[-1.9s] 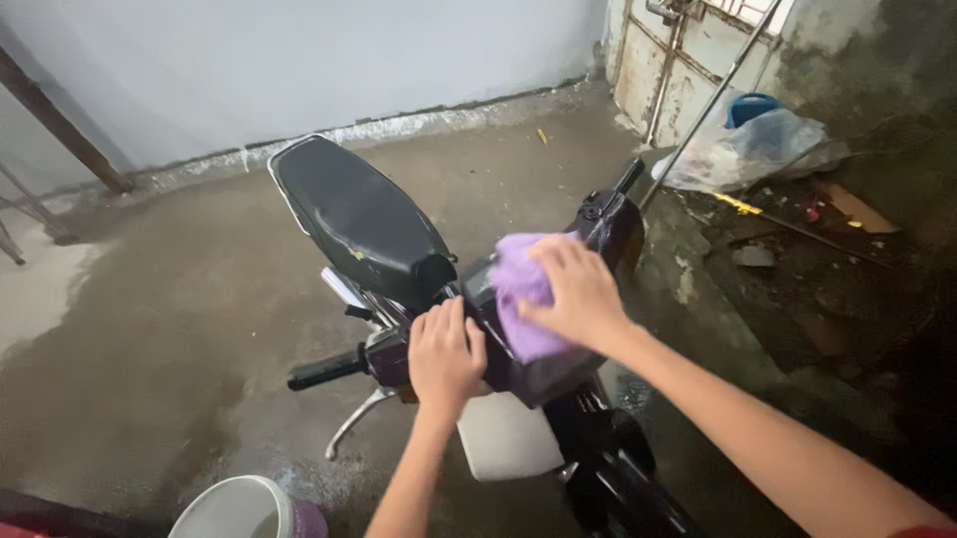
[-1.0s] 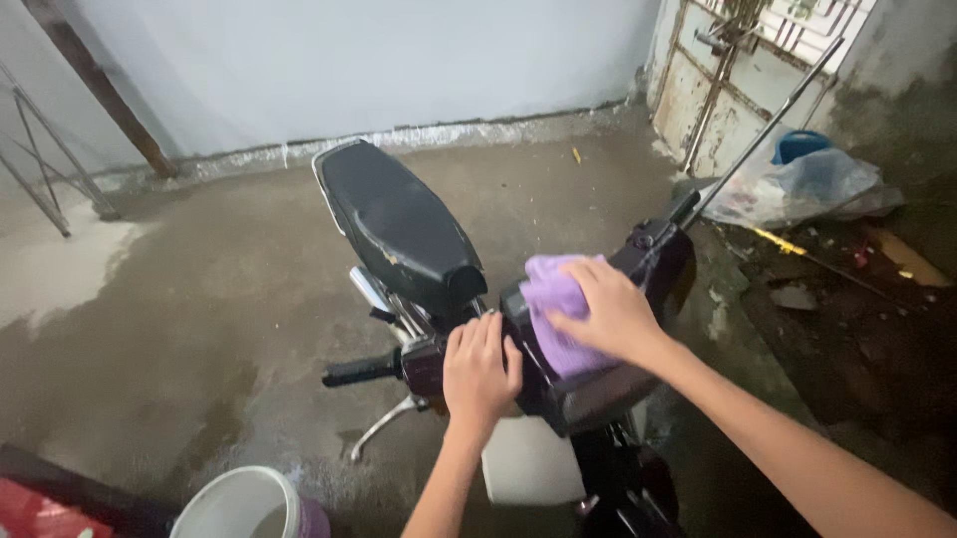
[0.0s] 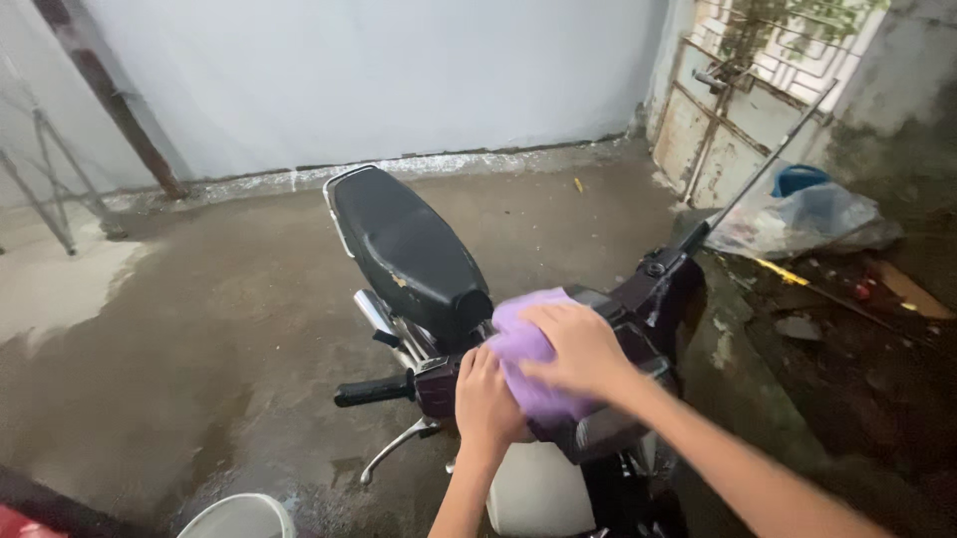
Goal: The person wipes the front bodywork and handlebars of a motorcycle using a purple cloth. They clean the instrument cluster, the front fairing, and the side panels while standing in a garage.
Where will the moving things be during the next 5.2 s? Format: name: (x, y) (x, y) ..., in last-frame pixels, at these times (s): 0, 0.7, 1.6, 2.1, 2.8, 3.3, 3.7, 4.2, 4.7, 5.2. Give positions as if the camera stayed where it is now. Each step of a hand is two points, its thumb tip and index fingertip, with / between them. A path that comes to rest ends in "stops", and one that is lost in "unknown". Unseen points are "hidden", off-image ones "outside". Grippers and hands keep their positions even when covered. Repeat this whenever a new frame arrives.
purple cloth: (538, 353) (615, 428) (629, 398) (643, 389) (594, 427) (622, 357) (630, 301) (654, 269) (658, 265) (674, 285)
left hand: (520, 381)/(516, 358) (608, 363)/(608, 318) (591, 350)/(611, 318) (587, 344)/(611, 312) (589, 347)/(611, 311) (584, 344)/(593, 286) (586, 337)/(588, 301) (578, 329)/(572, 298) (585, 332)/(580, 298) (587, 335)/(577, 303)
right hand: (520, 365)/(521, 322) (601, 418)/(647, 424) (631, 383)/(678, 400) (648, 377)/(691, 380) (575, 424)/(631, 421) (580, 364)/(611, 348) (614, 270)/(623, 263) (588, 258)/(599, 260) (635, 290)/(636, 267) (652, 309)/(649, 284)

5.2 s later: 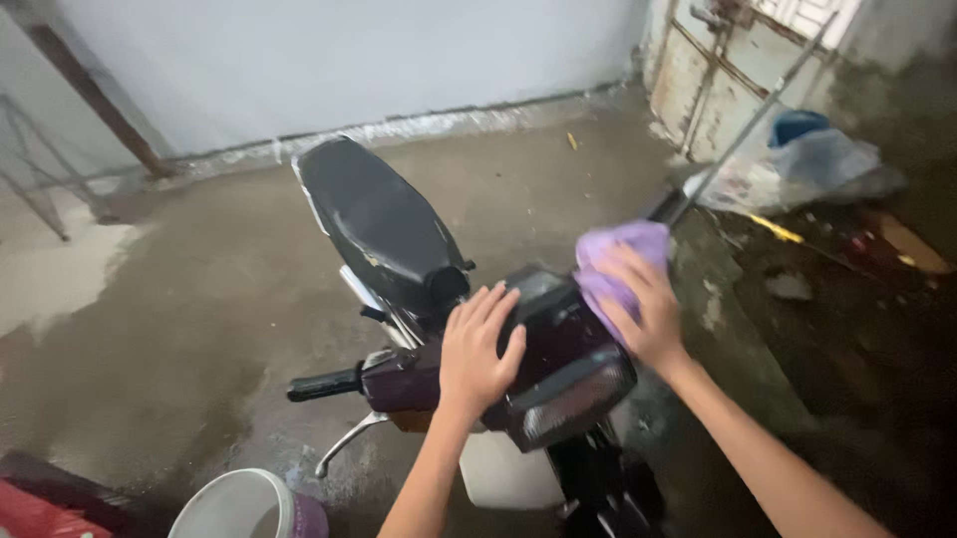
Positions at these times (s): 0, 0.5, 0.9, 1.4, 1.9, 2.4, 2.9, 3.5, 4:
purple cloth: (621, 269) (634, 278) (630, 272) (596, 276) (537, 310) (512, 315) (512, 332) (512, 327) (513, 305)
left hand: (525, 329)/(518, 294) (525, 330)/(517, 294) (525, 333)/(517, 295) (516, 329)/(505, 296) (496, 323)/(478, 271) (596, 298)/(556, 269) (570, 320)/(537, 294) (552, 290)/(533, 283) (556, 263)/(533, 272)
right hand: (598, 296)/(596, 269) (621, 280)/(647, 261) (597, 274)/(618, 248) (547, 259)/(558, 248) (489, 259)/(483, 249) (559, 257)/(561, 271) (566, 257)/(558, 268) (559, 253)/(556, 260) (568, 246)/(559, 244)

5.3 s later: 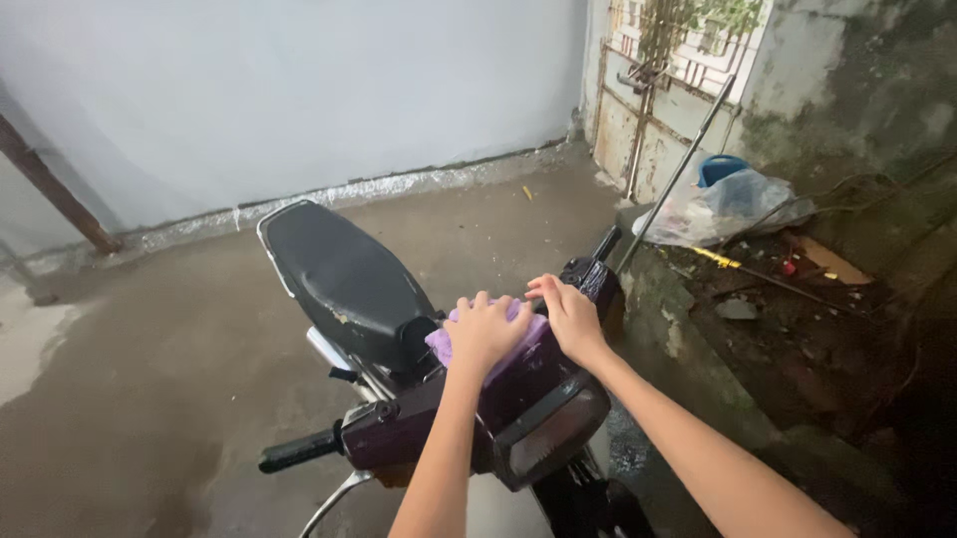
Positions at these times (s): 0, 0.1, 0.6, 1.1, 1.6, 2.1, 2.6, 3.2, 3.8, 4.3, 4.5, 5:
purple cloth: (487, 341) (489, 360) (473, 376) (422, 412) (397, 436) (372, 434) (361, 439) (359, 427) (386, 417) (396, 426) (399, 421) (374, 419)
left hand: (530, 310)/(513, 307) (538, 352)/(523, 327) (519, 379)/(499, 348) (445, 420)/(439, 392) (426, 448)/(413, 429) (409, 430)/(394, 408) (388, 454)/(378, 417) (362, 410)/(355, 391) (413, 371)/(400, 384) (426, 391)/(410, 385) (440, 388)/(430, 381) (391, 384)/(381, 378)
right hand: (549, 277)/(529, 288) (549, 278)/(530, 292) (540, 280)/(525, 300) (474, 349)/(479, 332) (469, 349)/(474, 330) (471, 349)/(480, 333) (467, 360)/(476, 338) stops

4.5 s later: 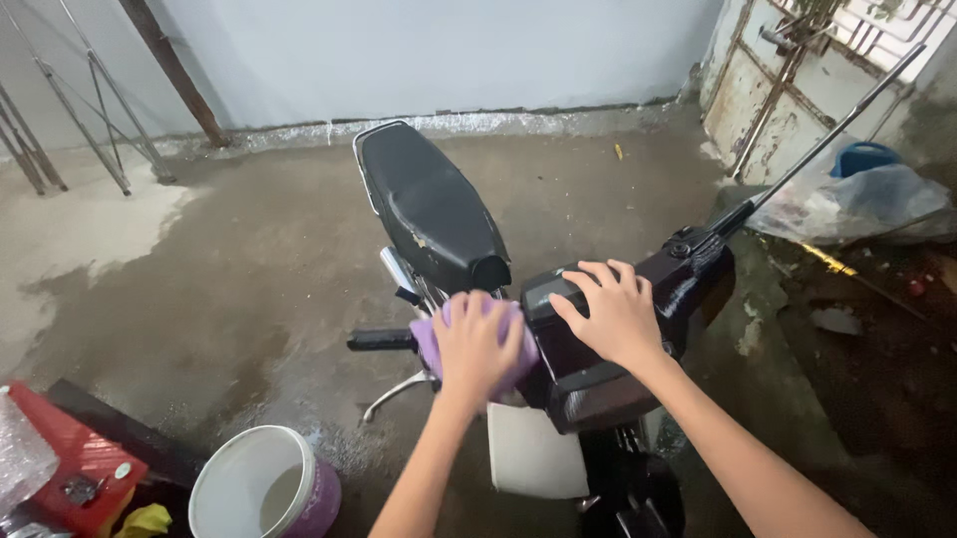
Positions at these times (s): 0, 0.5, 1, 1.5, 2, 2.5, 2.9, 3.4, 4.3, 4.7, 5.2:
purple cloth: (476, 344) (451, 337) (450, 344) (444, 348) (468, 349) (479, 351) (479, 348) (453, 348) (456, 346) (468, 349) (584, 318)
left hand: (519, 322)/(509, 314) (472, 310)/(462, 302) (464, 324)/(455, 316) (459, 323)/(453, 319) (505, 321)/(497, 314) (513, 339)/(506, 321) (516, 314)/(509, 311) (481, 343)/(482, 313) (495, 310)/(485, 314) (503, 321)/(493, 313) (637, 303)/(634, 264)
right hand: (551, 296)/(568, 280) (552, 299)/(568, 281) (552, 302)/(568, 281) (549, 303)/(564, 283) (548, 306)/(566, 282) (547, 304)/(565, 285) (549, 303)/(564, 283) (548, 302)/(564, 283) (550, 298)/(562, 283) (548, 300)/(562, 283) (736, 254)/(657, 238)

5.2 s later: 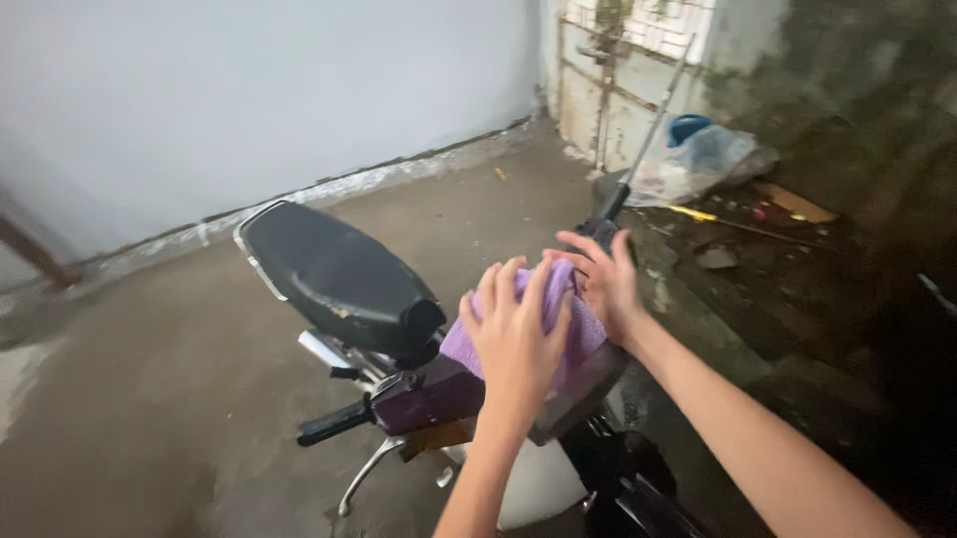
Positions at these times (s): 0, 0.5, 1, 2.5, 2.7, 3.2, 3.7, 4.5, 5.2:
purple cloth: (526, 326) (545, 321) (547, 326) (553, 398) (593, 373) (585, 398) (582, 401) (540, 310) (566, 292)
left hand: (566, 296)/(551, 263) (484, 345)/(472, 312) (477, 348)/(476, 316) (477, 349)/(473, 317) (478, 349)/(474, 317) (479, 352)/(475, 319) (480, 351)/(475, 317) (466, 352)/(470, 320) (471, 353)/(470, 322)
right hand: (626, 229)/(560, 235) (477, 375)/(482, 319) (509, 378)/(517, 346) (516, 406)/(551, 383) (590, 356)/(627, 340) (588, 380)/(638, 371) (557, 382)/(603, 357) (516, 320)/(520, 280) (540, 291)/(552, 273)

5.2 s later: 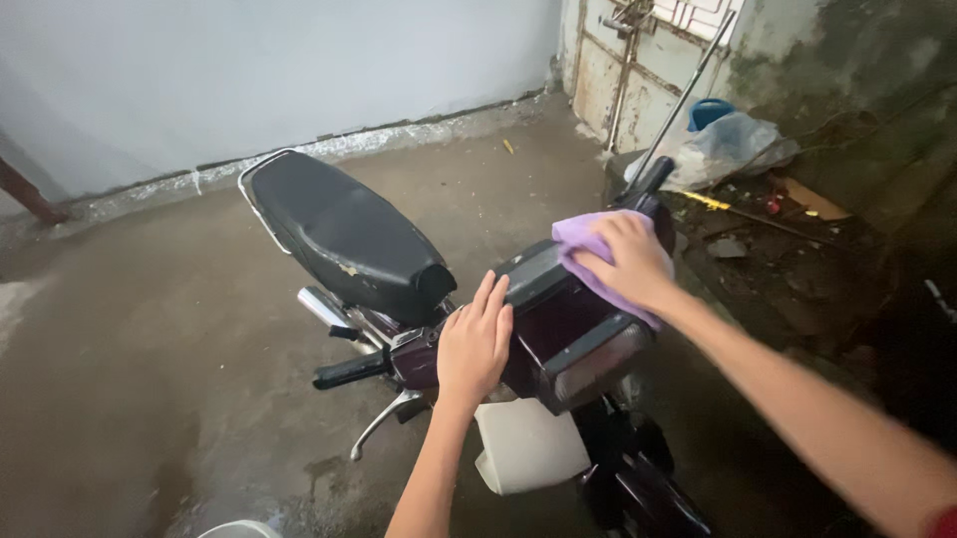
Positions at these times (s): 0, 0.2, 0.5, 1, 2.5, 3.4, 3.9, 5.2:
purple cloth: (603, 260) (612, 243) (613, 233) (624, 230) (631, 232) (582, 260) (572, 264) (525, 288)
left hand: (507, 313)/(506, 281) (510, 309)/(506, 279) (506, 310)/(504, 280) (505, 309)/(503, 282) (508, 309)/(505, 279) (487, 302)/(481, 278) (487, 306)/(482, 287) (490, 326)/(485, 320)
right hand: (576, 257)/(590, 240) (606, 259)/(616, 227) (581, 239)/(591, 220) (605, 219)/(626, 204) (588, 225)/(599, 205) (525, 257)/(530, 243) (533, 271)/(519, 246) (510, 322)/(476, 302)

